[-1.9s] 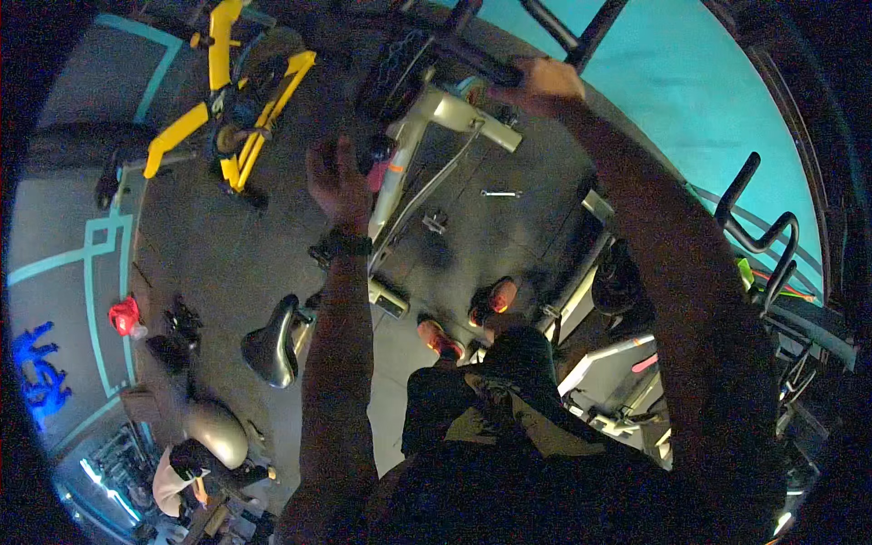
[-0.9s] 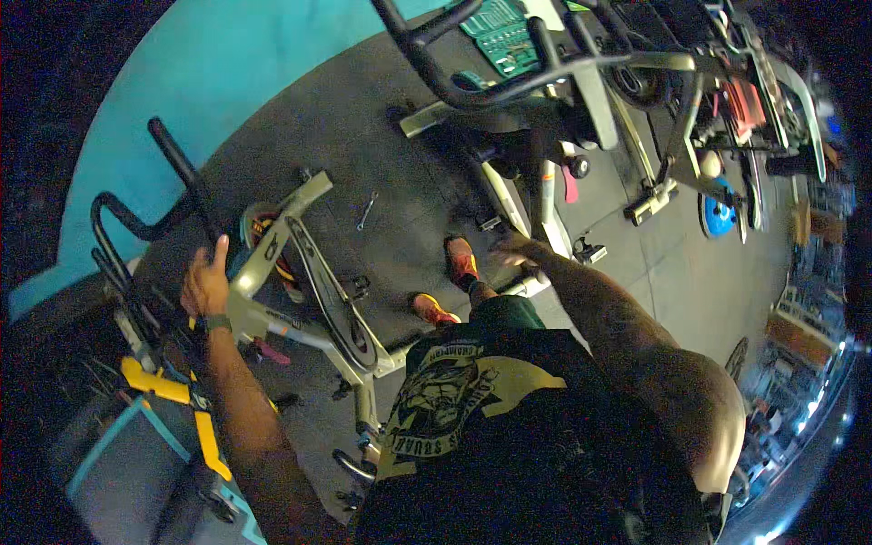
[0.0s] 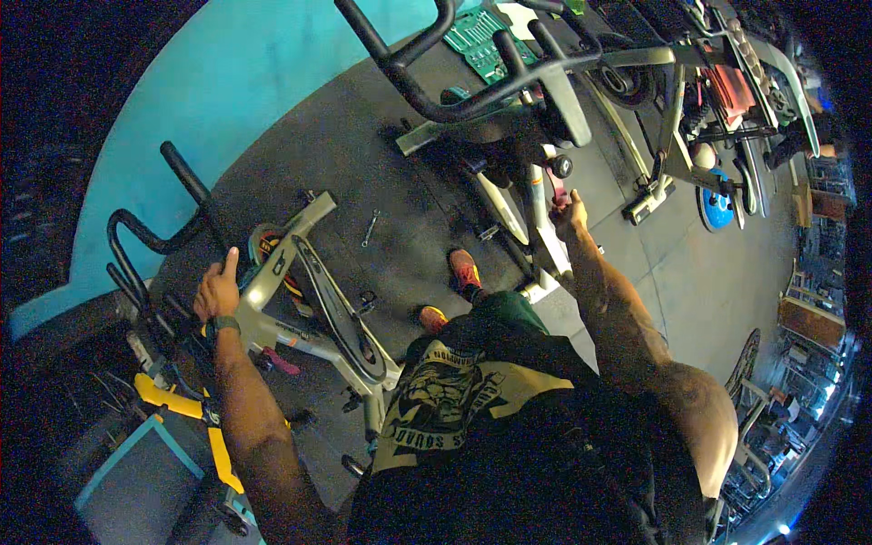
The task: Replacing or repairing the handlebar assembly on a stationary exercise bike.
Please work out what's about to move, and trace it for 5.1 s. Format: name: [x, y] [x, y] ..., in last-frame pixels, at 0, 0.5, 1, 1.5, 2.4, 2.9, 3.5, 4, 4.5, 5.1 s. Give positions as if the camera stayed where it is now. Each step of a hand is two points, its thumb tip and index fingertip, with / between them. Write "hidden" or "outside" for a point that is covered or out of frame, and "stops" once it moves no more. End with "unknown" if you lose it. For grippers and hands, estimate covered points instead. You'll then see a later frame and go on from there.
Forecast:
left hand: [233, 251]/[218, 270] [236, 252]/[219, 270] [244, 247]/[224, 256] [295, 327]/[286, 325] [284, 349]/[308, 337] [275, 343]/[293, 337] [311, 333]/[315, 336] [312, 332]/[328, 331] [338, 327]/[340, 330] [348, 321]/[351, 324]
right hand: [578, 192]/[566, 200] [571, 189]/[558, 195] [578, 183]/[563, 187] [553, 203]/[547, 198] [494, 246]/[491, 245] [506, 245]/[502, 240] [561, 195]/[551, 196] [568, 182]/[555, 191] [570, 185]/[544, 185] [574, 189]/[559, 196]

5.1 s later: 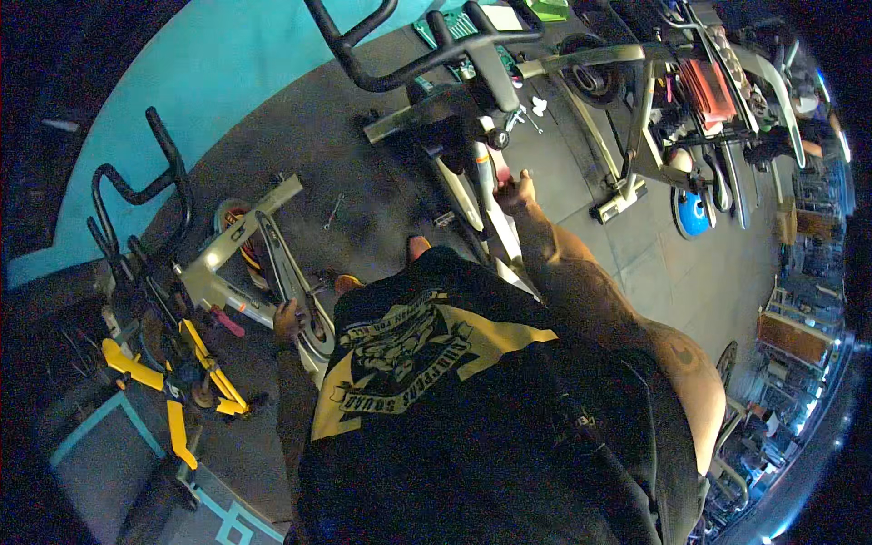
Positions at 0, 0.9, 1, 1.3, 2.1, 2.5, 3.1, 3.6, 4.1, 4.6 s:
left hand: [291, 296]/[295, 300] [293, 298]/[300, 295] [288, 301]/[296, 298] [262, 316]/[262, 315] [231, 324]/[249, 321] [229, 323]/[249, 316] [233, 319]/[252, 321] [221, 329]/[243, 324] [224, 327]/[245, 321] [229, 333]/[249, 324]
right hand: [523, 170]/[508, 177] [524, 162]/[506, 171] [521, 162]/[503, 170] [521, 170]/[505, 176] [451, 221]/[451, 233] [443, 246]/[441, 248] [462, 239]/[459, 250] [455, 252]/[455, 258] [460, 261]/[458, 263] [439, 260]/[437, 268]

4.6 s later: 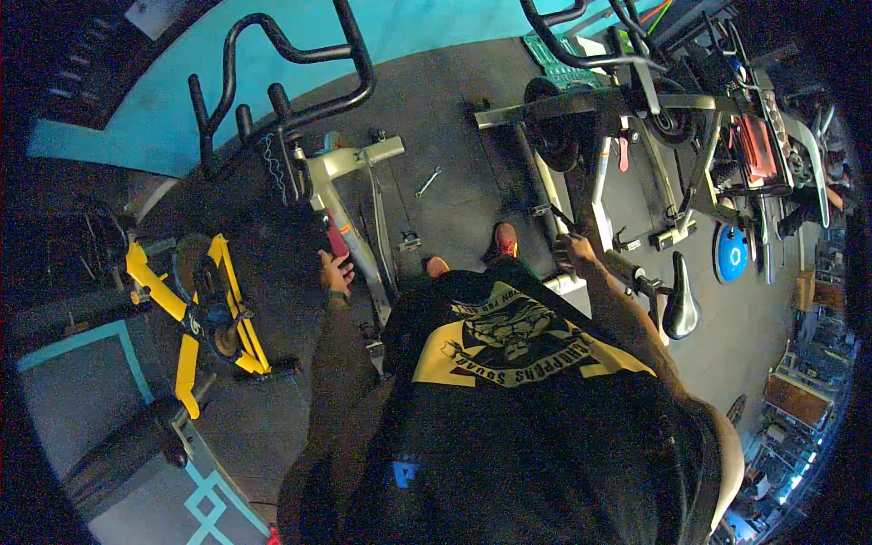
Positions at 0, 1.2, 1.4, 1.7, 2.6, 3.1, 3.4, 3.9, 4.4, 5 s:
left hand: [321, 251]/[342, 251] [417, 171]/[416, 175] [468, 101]/[469, 106] [545, 60]/[546, 69] [610, 101]/[604, 109] [602, 102]/[597, 103] [618, 93]/[611, 93] [623, 91]/[611, 93] [611, 99]/[603, 106] [607, 80]/[611, 97]
right hand: [562, 234]/[556, 242] [653, 90]/[657, 91] [641, 85]/[650, 86] [643, 89]/[648, 92] [644, 92]/[649, 93] [642, 85]/[647, 86] [643, 92]/[648, 95] [642, 91]/[649, 95] [641, 92]/[647, 96] [640, 84]/[647, 89]

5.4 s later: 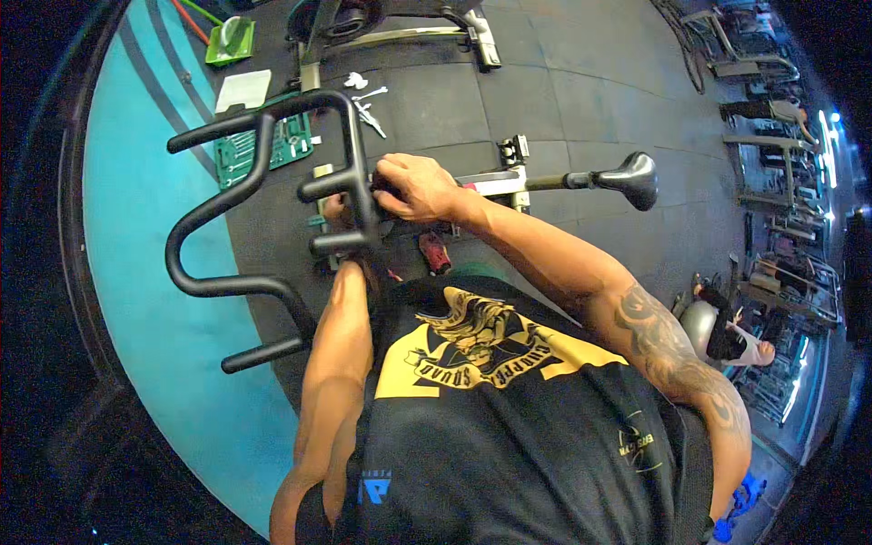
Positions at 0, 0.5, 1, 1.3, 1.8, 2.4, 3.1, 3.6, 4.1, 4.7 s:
left hand: [351, 191]/[363, 189] [349, 189]/[357, 187] [358, 274]/[352, 276] [357, 275]/[347, 274] [393, 364]/[365, 361] [405, 470]/[390, 481] [333, 498]/[333, 510] [367, 510]/[375, 520] [350, 510]/[359, 524] [363, 524]/[393, 530]
right hand: [382, 195]/[388, 179] [385, 182]/[391, 169] [375, 189]/[377, 171] [382, 193]/[383, 173] [413, 205]/[391, 181] [447, 307]/[427, 306] [337, 382]/[329, 388] [293, 370]/[290, 369] [240, 387]/[242, 388] [293, 445]/[296, 440]

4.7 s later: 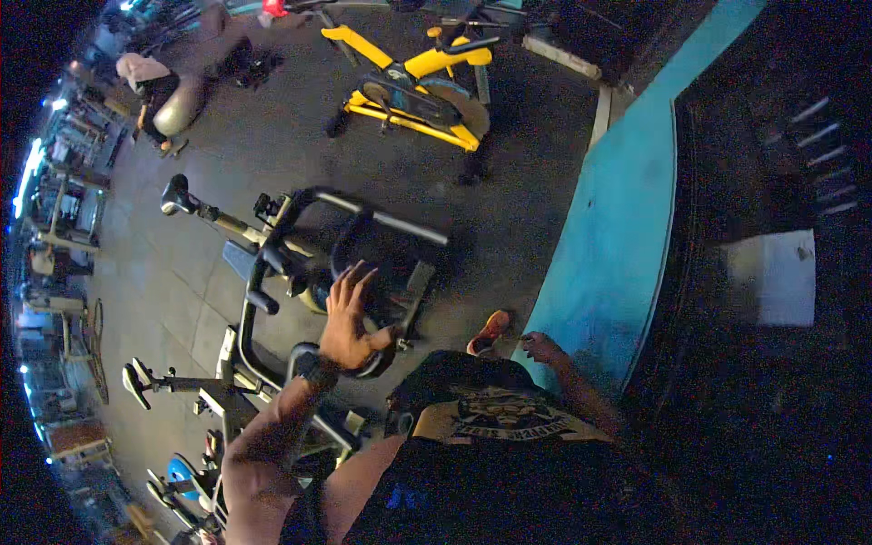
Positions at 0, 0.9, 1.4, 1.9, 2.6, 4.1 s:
left hand: [400, 330]/[378, 273] [349, 284]/[342, 270] [343, 297]/[339, 291] [450, 206]/[422, 205] [487, 82]/[493, 82] [466, 49]/[476, 54]
right hand: [523, 347]/[522, 341] [555, 202]/[556, 205] [530, 95]/[530, 103] [492, 71]/[490, 80] [488, 79]/[483, 88] [512, 28]/[505, 34]

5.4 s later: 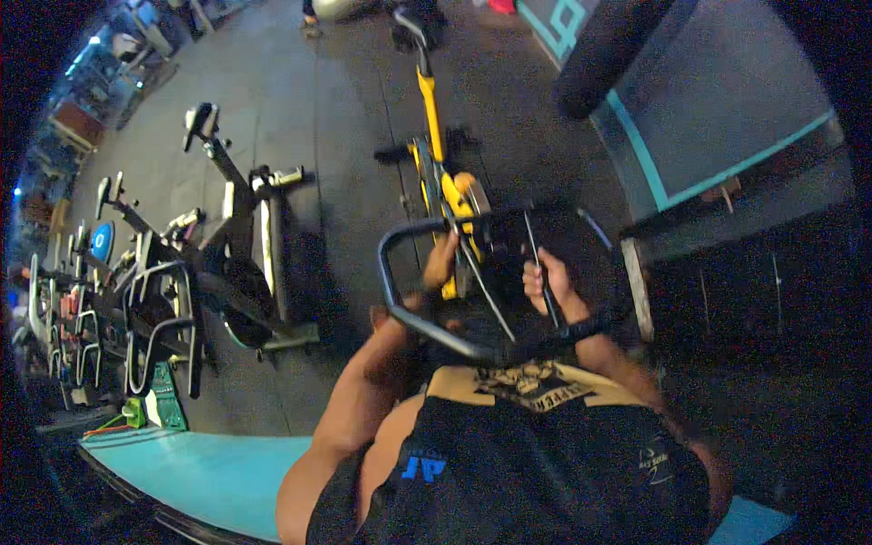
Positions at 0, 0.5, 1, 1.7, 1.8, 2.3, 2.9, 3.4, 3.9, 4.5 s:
left hand: [431, 242]/[439, 237] [474, 239]/[470, 234] [473, 237]/[473, 235] [478, 243]/[471, 240] [472, 239]/[469, 243] [455, 239]/[461, 238] [451, 246]/[457, 245] [453, 242]/[460, 241] [451, 242]/[456, 239] [452, 239]/[466, 243]
right hand: [525, 246]/[508, 249] [542, 247]/[526, 250] [538, 246]/[523, 250] [544, 250]/[530, 253] [541, 249]/[526, 251] [544, 251]/[528, 252] [543, 253]/[526, 254] [545, 252]/[527, 254] [524, 253]/[513, 261] [501, 250]/[495, 252]

